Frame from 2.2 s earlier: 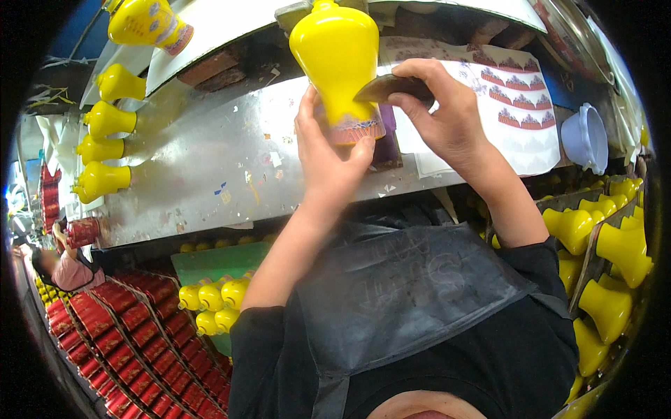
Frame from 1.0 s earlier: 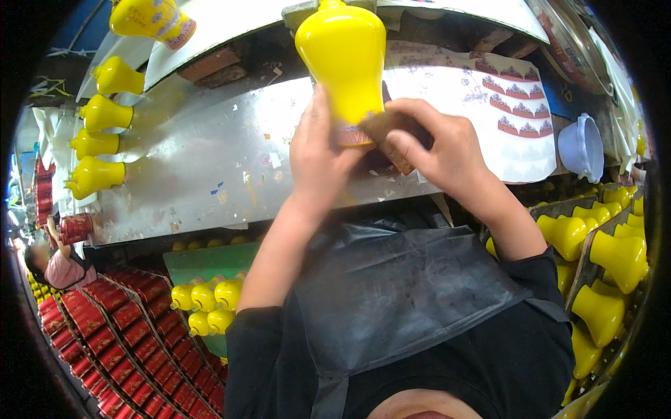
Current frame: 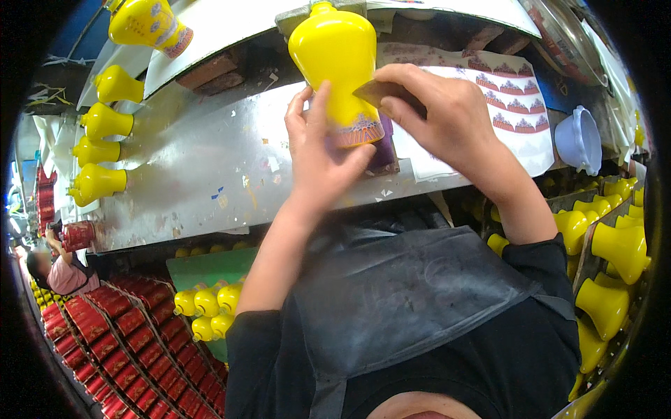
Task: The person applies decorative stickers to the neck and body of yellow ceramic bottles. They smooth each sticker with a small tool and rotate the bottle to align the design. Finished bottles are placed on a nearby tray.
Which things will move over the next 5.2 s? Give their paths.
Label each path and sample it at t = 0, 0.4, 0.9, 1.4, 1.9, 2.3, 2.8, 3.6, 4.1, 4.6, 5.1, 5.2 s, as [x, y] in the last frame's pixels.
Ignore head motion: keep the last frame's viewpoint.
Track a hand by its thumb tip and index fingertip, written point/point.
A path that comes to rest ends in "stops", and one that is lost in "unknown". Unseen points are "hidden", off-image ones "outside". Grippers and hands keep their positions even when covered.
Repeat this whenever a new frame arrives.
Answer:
flat brown scraper: [386, 96] [407, 146] [387, 153] [383, 154] [371, 130] [349, 88] [368, 92] [371, 103] [361, 149] [380, 115] [381, 134] [381, 106]
left hand: [362, 143]/[329, 83] [364, 137]/[330, 82] [352, 132]/[330, 79] [353, 135]/[331, 81] [353, 141]/[311, 84] [364, 141]/[318, 83] [365, 146]/[317, 82] [371, 140]/[316, 74] [365, 138]/[318, 74] [369, 141]/[314, 74] [369, 140]/[305, 75] [365, 138]/[306, 73]
right hand: [385, 111]/[375, 88] [410, 122]/[410, 105] [397, 136]/[394, 120] [395, 140]/[392, 124] [378, 126]/[369, 105] [365, 110]/[353, 89] [389, 95]/[380, 73] [392, 109]/[388, 89] [389, 147]/[377, 140] [387, 117]/[386, 92] [390, 125]/[385, 103] [393, 109]/[387, 88]

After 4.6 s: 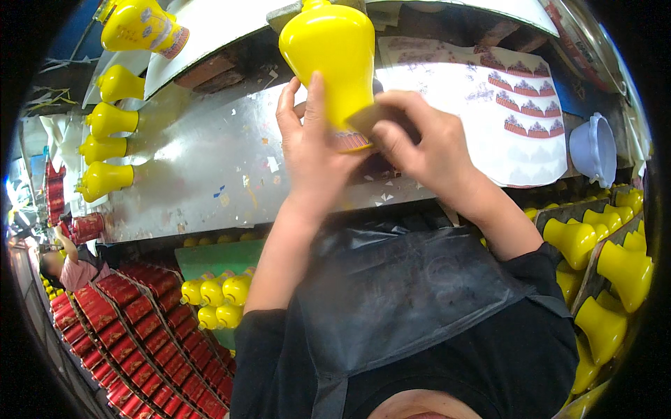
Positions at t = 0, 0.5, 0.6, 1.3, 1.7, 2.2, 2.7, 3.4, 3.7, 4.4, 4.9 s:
yellow ceramic bottle with patterned base band: [332, 70] [332, 70] [333, 70] [333, 70] [325, 70] [311, 65] [309, 62] [316, 64] [323, 69] [336, 77] [335, 74]
flat brown scraper: [377, 119] [379, 140] [380, 110] [363, 99] [351, 92] [343, 96] [343, 120] [317, 164] [342, 167] [385, 101] [359, 162]
left hand: [370, 143]/[308, 75] [369, 142]/[300, 76] [366, 140]/[300, 75] [372, 138]/[295, 75] [356, 154]/[284, 79] [300, 151]/[286, 83] [277, 145]/[301, 89] [319, 135]/[299, 87] [364, 151]/[298, 89] [359, 145]/[308, 90] [361, 140]/[312, 84]
right hand: [385, 122]/[385, 95] [389, 130]/[383, 106] [393, 112]/[386, 89] [369, 121]/[353, 115] [373, 95]/[353, 68] [352, 96]/[340, 60] [348, 119]/[339, 78] [354, 155]/[332, 141] [373, 154]/[367, 145] [385, 120]/[379, 95] [381, 161]/[380, 162]

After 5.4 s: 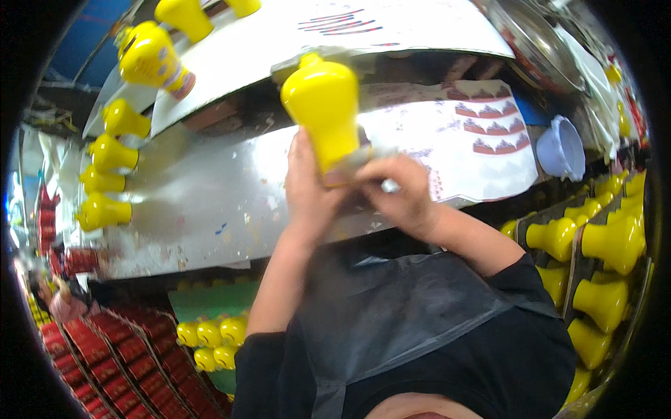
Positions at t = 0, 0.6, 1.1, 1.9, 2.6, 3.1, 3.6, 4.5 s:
flat brown scraper: [351, 173] [415, 127] [453, 101] [438, 91] [482, 121] [462, 213] [395, 132] [378, 128]
clear sticker with Chinese calligraphy: hidden hidden hidden [431, 44] [435, 69] [397, 133] [335, 110] [336, 109]
left hand: [352, 174]/[298, 125] [341, 176]/[294, 132] [345, 185]/[300, 136] [352, 186]/[304, 142] [352, 159]/[336, 129] [385, 141]/[383, 132] [329, 142]/[314, 124] [343, 125]/[302, 79]
right hand: [360, 175]/[361, 169] [381, 183]/[374, 173] [445, 59]/[439, 52] [423, 55]/[421, 49] [452, 62]/[423, 68] [422, 146]/[389, 106] [336, 90]/[341, 88] [339, 83]/[327, 67]

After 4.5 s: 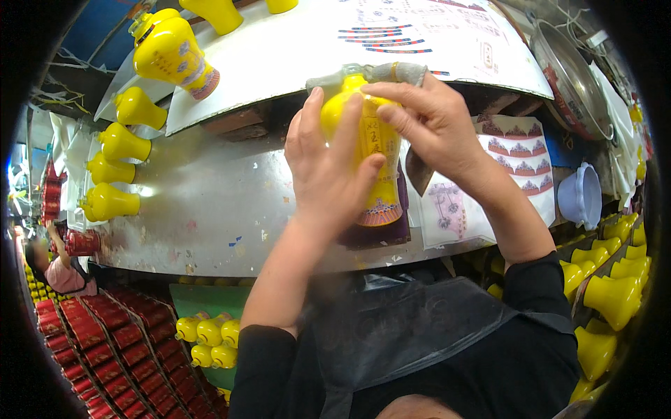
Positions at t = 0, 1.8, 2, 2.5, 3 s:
flat brown scraper: [419, 170] [415, 214] [415, 216] stops
left hand: [381, 158]/[343, 102] [365, 158]/[358, 104] [366, 161]/[352, 107] [367, 176]/[317, 118] [365, 177]/[316, 117]
right hand: [384, 113]/[372, 91] [384, 165]/[401, 97] [386, 168]/[401, 98] [386, 172]/[404, 102] [385, 175]/[404, 101]

